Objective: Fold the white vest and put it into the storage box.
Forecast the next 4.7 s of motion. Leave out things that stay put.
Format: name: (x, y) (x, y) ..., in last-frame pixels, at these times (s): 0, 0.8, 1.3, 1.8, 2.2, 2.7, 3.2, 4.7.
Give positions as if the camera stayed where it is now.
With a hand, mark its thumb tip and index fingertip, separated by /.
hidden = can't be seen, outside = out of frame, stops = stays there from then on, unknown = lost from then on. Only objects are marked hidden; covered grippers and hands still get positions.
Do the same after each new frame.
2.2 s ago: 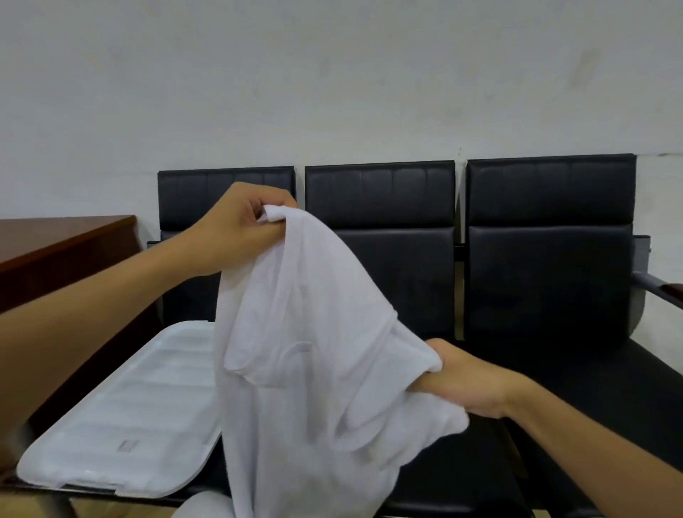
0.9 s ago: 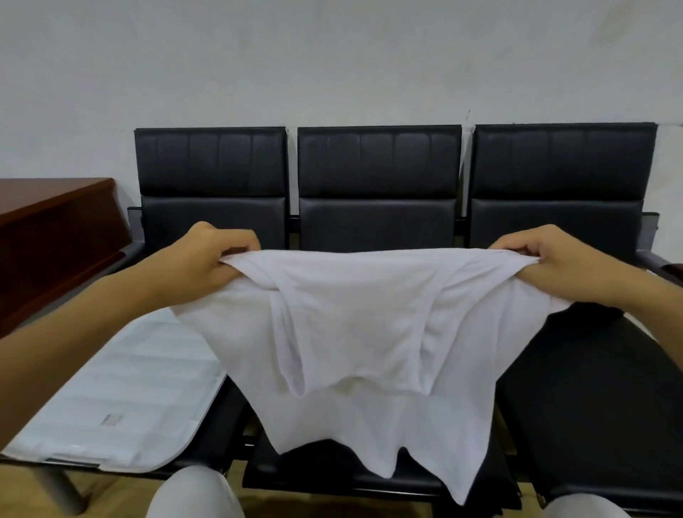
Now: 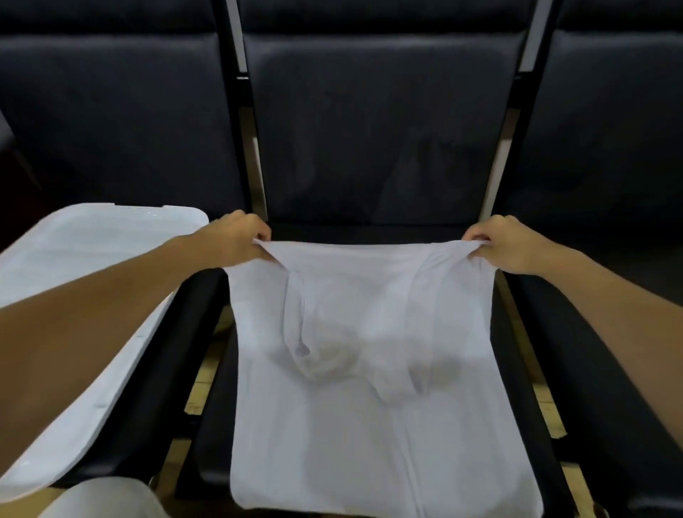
white vest: (374, 374) (377, 349) (395, 348) (471, 345) (399, 321) (368, 361) (44, 487) outside
left hand: (270, 259)/(259, 259) (270, 391)/(273, 373) (428, 309)/(435, 275) (497, 266)/(514, 267) (309, 261)/(335, 280) (392, 326)/(381, 313) (48, 438)/(49, 421) outside
right hand: (471, 252)/(461, 257) (462, 412)/(460, 390) (465, 387)/(486, 372) (537, 345)/(530, 334) (379, 354)/(370, 349) (401, 357)/(415, 348) (208, 381)/(148, 396) outside

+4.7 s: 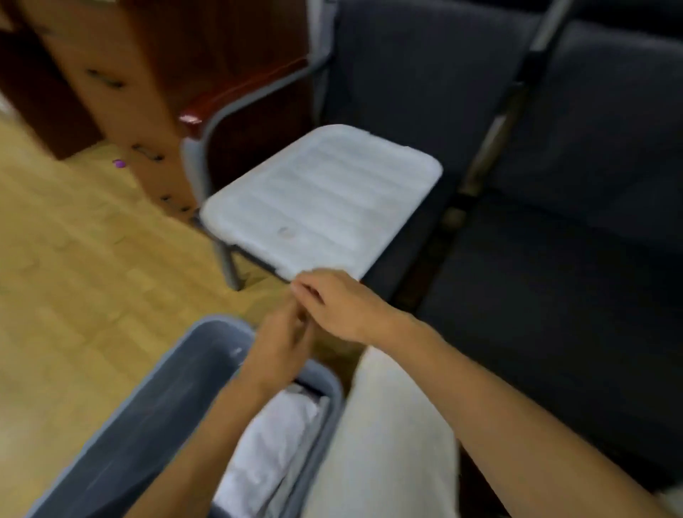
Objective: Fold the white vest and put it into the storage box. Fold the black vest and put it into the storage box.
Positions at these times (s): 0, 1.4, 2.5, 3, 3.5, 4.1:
left hand: (320, 312)/(317, 305) outside outside outside outside outside
right hand: (294, 286)/(298, 304) outside (623, 487)/(627, 483) unknown

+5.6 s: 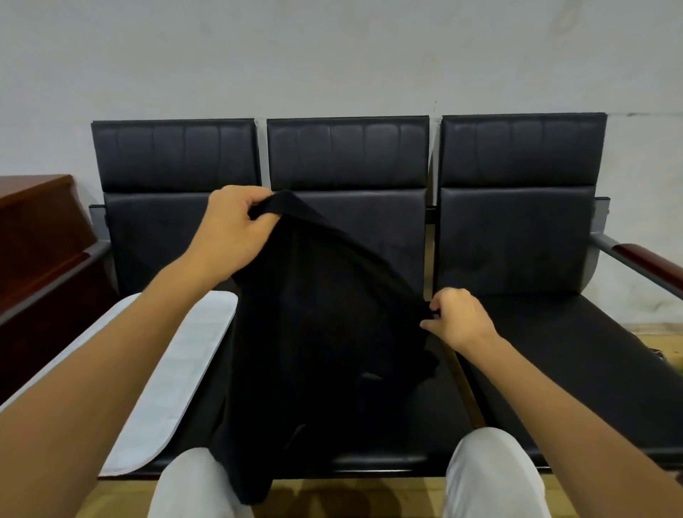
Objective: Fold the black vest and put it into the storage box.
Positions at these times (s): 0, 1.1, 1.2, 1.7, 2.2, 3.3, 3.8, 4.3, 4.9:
black vest: (315, 331) (318, 275) (329, 254) (339, 369) (370, 385) (418, 369) (423, 380) (434, 372) (452, 382)
left hand: (281, 202)/(283, 219) (201, 201)/(224, 188) (206, 194)/(236, 177) (222, 417)/(243, 417) (358, 361)/(367, 367) (446, 335)/(444, 329) (469, 355)/(454, 341) (470, 321)/(470, 321) (516, 342)/(522, 328)
right hand: (426, 321)/(434, 317) (430, 219)/(428, 222) (440, 196)/(434, 196) (424, 418)/(429, 409) (433, 371)/(448, 360) (526, 353)/(532, 348) (529, 365)/(534, 373) (554, 356)/(550, 368) (549, 376)/(563, 384)

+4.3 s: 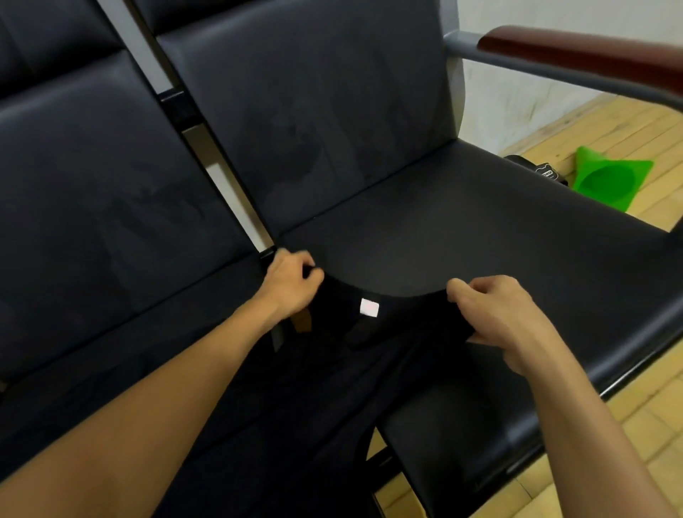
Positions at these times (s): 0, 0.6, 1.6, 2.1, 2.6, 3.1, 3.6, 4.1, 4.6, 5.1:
black vest: (272, 422) (318, 401) (310, 403) (278, 415) (325, 399) (233, 432) (205, 457) (215, 457) outside hidden
left hand: (317, 271)/(317, 274) (393, 273)/(396, 240) (370, 243)/(375, 230) (245, 286)/(239, 281) (387, 260)/(423, 231) (236, 273)/(261, 270) (272, 338)/(278, 324) (264, 327)/(257, 321) outside unknown
right hand: (448, 287)/(448, 310) (452, 316)/(474, 312) (479, 296)/(505, 285) (484, 321)/(510, 298) (477, 302)/(496, 306) (303, 366)/(345, 358) (316, 395)/(340, 397) (307, 421)/(328, 377) (3, 498)/(40, 428) unknown

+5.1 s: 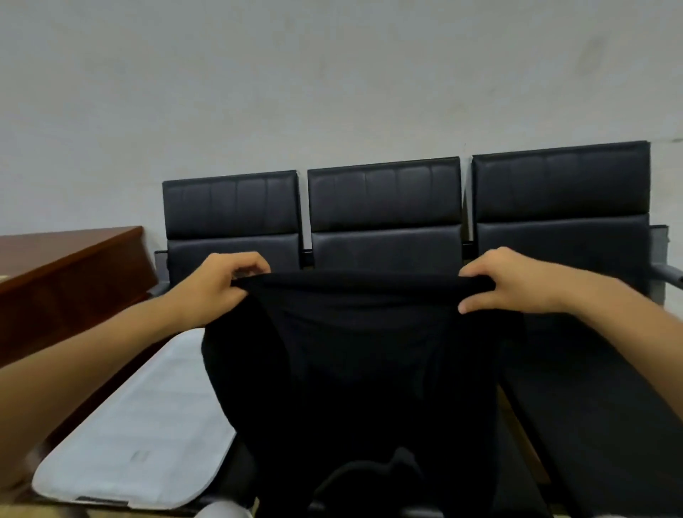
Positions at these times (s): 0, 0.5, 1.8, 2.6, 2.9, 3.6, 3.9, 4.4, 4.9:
black vest: (357, 374) (388, 396) (395, 391) (400, 421) (418, 432) (394, 408) (395, 426) (390, 430) (195, 473)
left hand: (246, 291)/(272, 284) (257, 312)/(262, 312) (339, 327)/(329, 326) (422, 377)/(422, 362) (459, 378)/(465, 372) (373, 340)/(392, 346) (388, 369)/(407, 367) (387, 388)/(395, 379) (123, 499)/(135, 478)
right hand: (455, 309)/(457, 301) (506, 299)/(507, 301) (447, 331)/(447, 326) (465, 416)/(484, 407) (476, 407)/(486, 403) (409, 382)/(406, 376) (432, 398)/(437, 390) (414, 399)/(413, 390) (223, 441)/(221, 432)

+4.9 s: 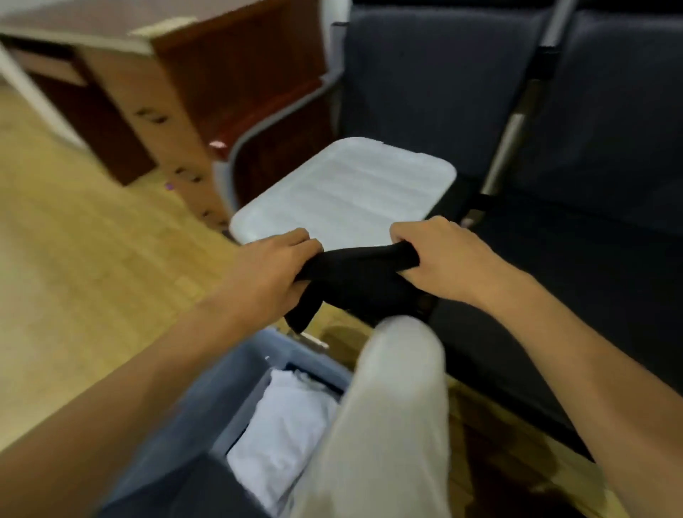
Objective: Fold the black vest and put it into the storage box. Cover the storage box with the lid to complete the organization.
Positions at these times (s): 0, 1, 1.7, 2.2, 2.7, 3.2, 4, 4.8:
black vest: (357, 280) (281, 417) (301, 436) (301, 436) (301, 436) hidden hidden hidden
white plastic box lid: (344, 198) (344, 198) (344, 198) (297, 285) (98, 371) (234, 375) (254, 451) (253, 449)
left hand: (303, 277)/(314, 264) (269, 503)/(263, 457) (294, 292)/(286, 279) (145, 327)/(161, 335) outside (33, 516)/outside outside outside
right hand: (402, 267)/(406, 259) (323, 397)/(311, 391) (309, 279)/(299, 265) (170, 372)/(159, 344) outside (235, 339)/(199, 321) (306, 353)/(308, 345) (296, 348)/(298, 342)

